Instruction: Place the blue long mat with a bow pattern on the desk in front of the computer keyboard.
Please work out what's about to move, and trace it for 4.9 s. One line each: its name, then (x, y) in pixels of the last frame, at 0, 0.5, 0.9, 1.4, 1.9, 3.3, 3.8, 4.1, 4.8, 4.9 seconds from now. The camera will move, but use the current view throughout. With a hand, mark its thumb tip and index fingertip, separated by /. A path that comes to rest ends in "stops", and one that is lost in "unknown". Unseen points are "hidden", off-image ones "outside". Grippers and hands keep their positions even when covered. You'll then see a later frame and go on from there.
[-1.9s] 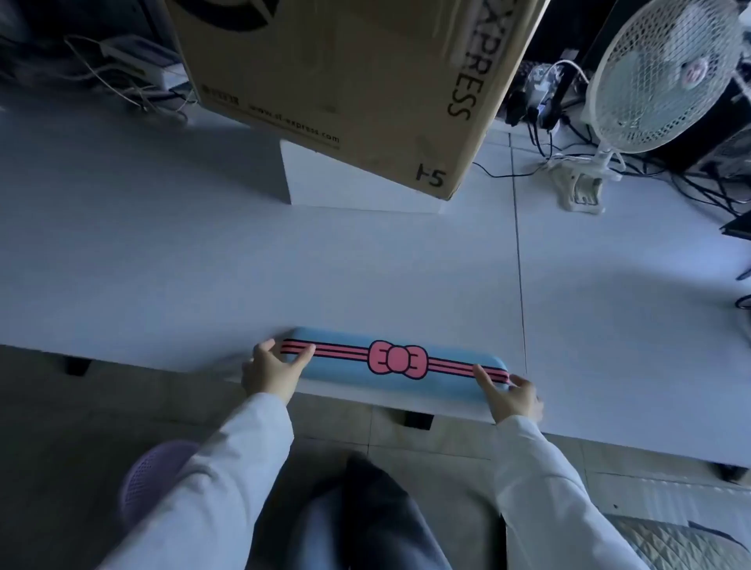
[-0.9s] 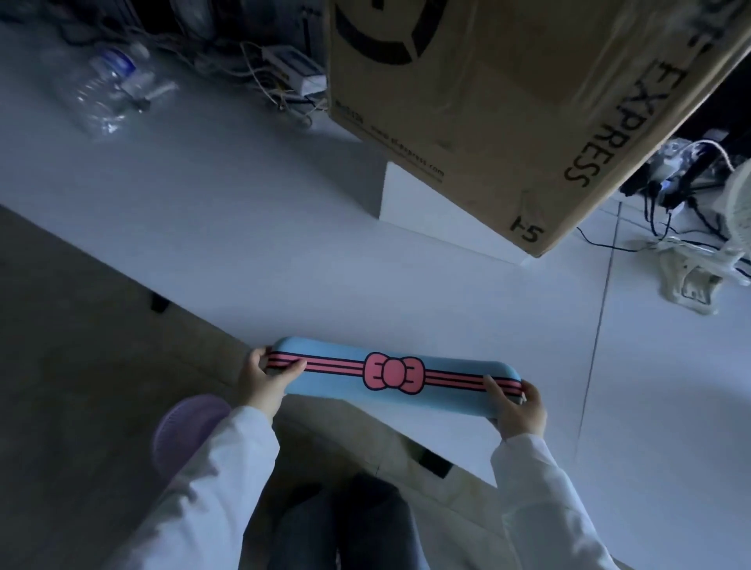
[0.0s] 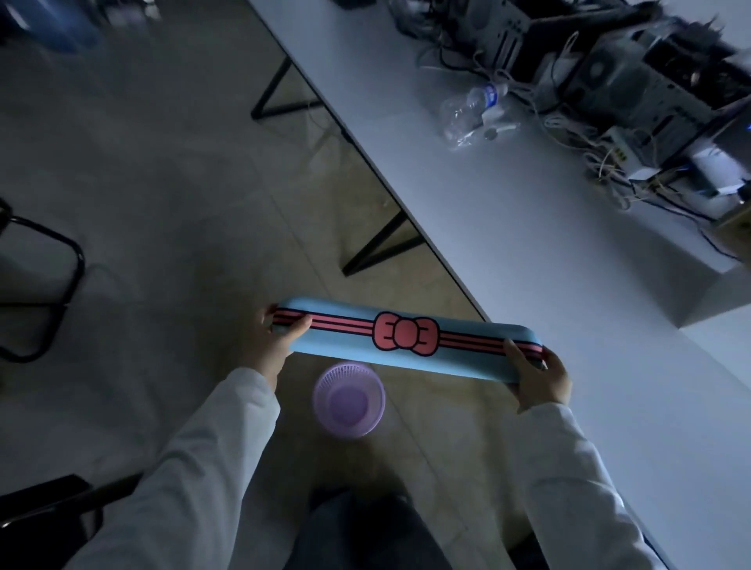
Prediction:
blue long mat with pink bow: (406, 336) (353, 282) (273, 235) (164, 167) (180, 99) outside outside outside outside outside
left hand: (310, 316)/(288, 303) (256, 276)/(234, 268) (177, 229)/(163, 228) (64, 156)/(53, 155) (94, 84)/(87, 92) outside outside outside outside outside
right hand: (503, 341)/(517, 344) (441, 274)/(455, 276) (355, 221)/(375, 225) (247, 155)/(269, 164) (251, 90)/(267, 101) outside outside outside outside/(288, 2) outside/(285, 5)

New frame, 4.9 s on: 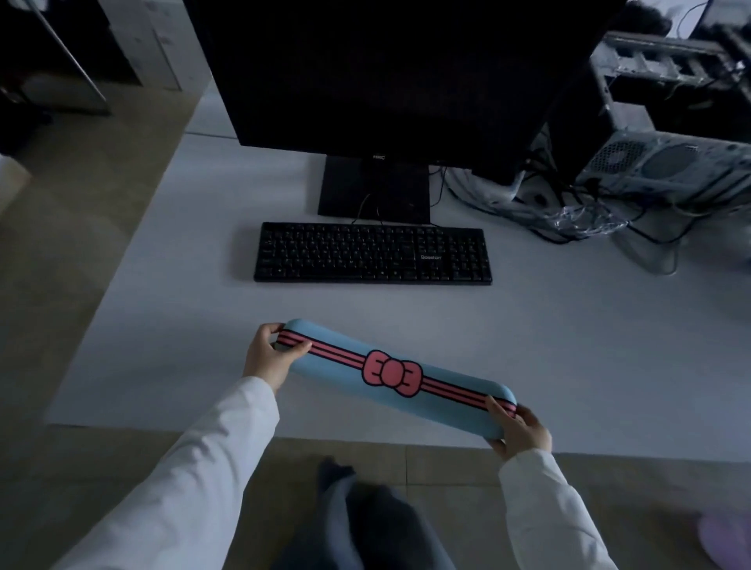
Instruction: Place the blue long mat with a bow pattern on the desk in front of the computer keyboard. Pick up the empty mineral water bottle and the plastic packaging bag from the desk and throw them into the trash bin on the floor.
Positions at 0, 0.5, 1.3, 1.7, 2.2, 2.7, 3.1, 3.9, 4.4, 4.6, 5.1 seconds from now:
blue long mat with pink bow: (392, 375) (389, 368) (390, 359) (390, 361) (386, 345) (386, 328) stops
left hand: (311, 344)/(288, 330) (315, 329)/(292, 315) (321, 322)/(299, 320) (311, 329)/(292, 316) (299, 334)/(276, 327) (296, 326)/(278, 324) (332, 307)/(321, 296) (331, 332)/(322, 300) (312, 321)/(298, 302) (409, 330)/(398, 313) (686, 413)/(664, 390)
right hand: (486, 396)/(494, 395) (477, 402)/(486, 405) (468, 392)/(467, 412) (463, 391)/(489, 409) (475, 354)/(488, 353) (477, 326)/(484, 320) (446, 315)/(453, 302) (435, 325)/(440, 294) (531, 346)/(550, 333) (601, 369)/(621, 350) outside

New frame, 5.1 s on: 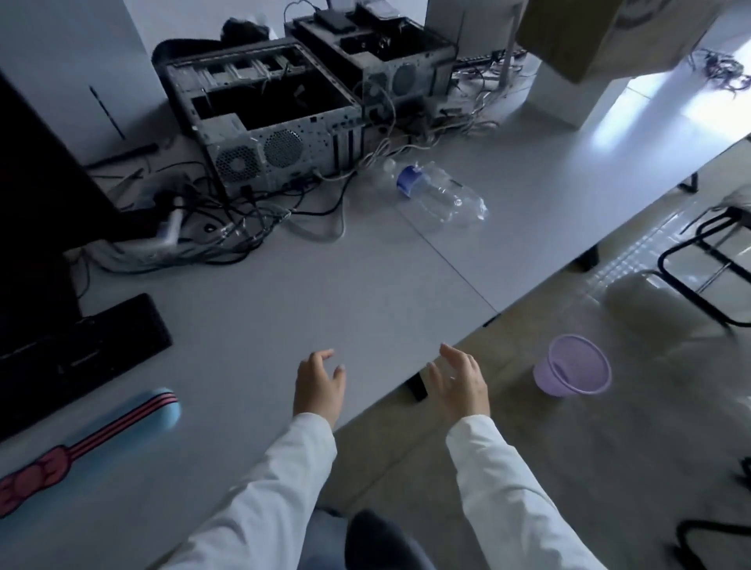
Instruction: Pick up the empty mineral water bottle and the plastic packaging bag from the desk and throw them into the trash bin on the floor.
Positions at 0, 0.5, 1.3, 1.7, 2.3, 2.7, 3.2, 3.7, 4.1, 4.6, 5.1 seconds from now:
clear water bottle with blue label: (429, 192) (429, 192) (429, 192) (421, 191) (410, 202) (415, 199) (455, 199) (589, 232) (674, 280) (591, 348) (579, 358)
clear plastic packaging bag: (458, 192) (458, 192) (458, 192) (458, 192) (437, 185) (445, 191) (495, 206) (624, 258) (714, 312) (623, 376) (577, 373)
left hand: (338, 367)/(328, 354) (425, 284)/(415, 279) (427, 195)/(407, 209) (438, 169)/(414, 194) (424, 190)/(407, 201) (428, 189)/(413, 195) (468, 191)/(460, 195) (607, 219)/(578, 222) (698, 271)/(666, 270) (610, 339)/(589, 342) (577, 338)/(570, 344)
right hand: (431, 365)/(441, 345) (499, 299)/(510, 289) (484, 211)/(503, 201) (464, 183)/(477, 176) (434, 188)/(451, 179) (447, 186)/(453, 191) (494, 196)/(494, 206) (633, 242)/(630, 255) (728, 297)/(724, 312) (634, 357)/(627, 371) (607, 361)/(598, 378)

